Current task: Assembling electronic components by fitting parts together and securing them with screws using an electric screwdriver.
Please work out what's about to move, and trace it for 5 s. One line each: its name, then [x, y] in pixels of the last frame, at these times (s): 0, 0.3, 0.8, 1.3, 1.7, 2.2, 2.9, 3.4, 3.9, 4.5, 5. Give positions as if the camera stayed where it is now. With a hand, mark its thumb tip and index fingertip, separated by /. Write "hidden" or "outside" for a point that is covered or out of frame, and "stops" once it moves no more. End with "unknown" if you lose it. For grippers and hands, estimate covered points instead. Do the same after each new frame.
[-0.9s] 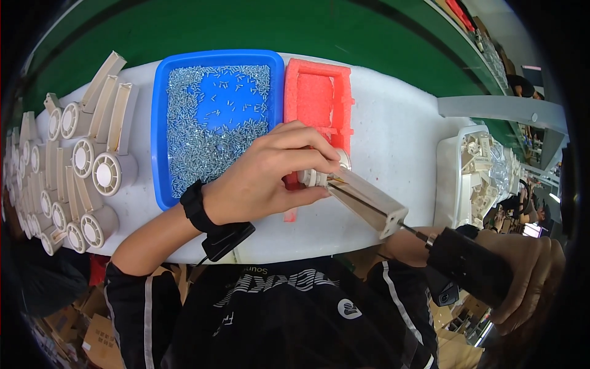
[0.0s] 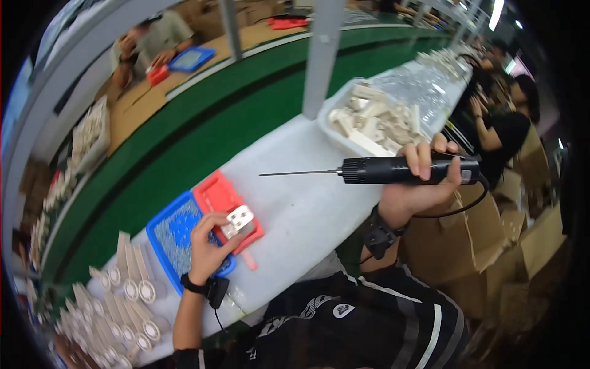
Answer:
black electric screwdriver: [401, 170] [399, 146] [344, 181] [332, 166] stops
large open cardboard box: [447, 235] [447, 235] [447, 235] [447, 235] [460, 214] [455, 226] [453, 220] stops
left hand: [239, 238]/[229, 222] [231, 239]/[211, 200] [228, 218]/[223, 192] [250, 252]/[245, 240] [359, 267]/[370, 260] [412, 264]/[416, 246] [406, 272]/[416, 252] [379, 251]/[382, 238] [388, 295]/[412, 299] [289, 354]/[344, 357] [297, 321]/[348, 331]
right hand: [465, 168]/[459, 155] [382, 124]/[394, 121] [373, 188]/[359, 179] [364, 194]/[347, 190] [455, 253]/[463, 244] [411, 294]/[411, 289] [393, 229]/[397, 203] [396, 255]/[391, 227] [390, 248]/[391, 227] [394, 245]/[395, 226] [389, 241]/[395, 222]

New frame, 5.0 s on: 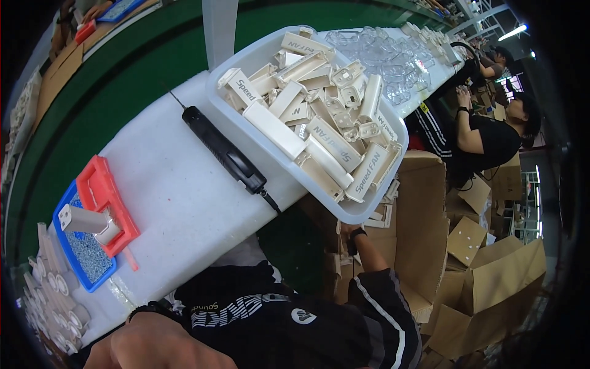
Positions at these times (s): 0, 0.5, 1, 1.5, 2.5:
left hand: outside outside [207, 339]/[251, 333] [323, 246]/[322, 223] [354, 255]/[360, 230]
right hand: [326, 221]/[336, 200] [328, 220]/[338, 200] [329, 223]/[337, 202] [334, 220]/[340, 202] [344, 215]/[347, 198]

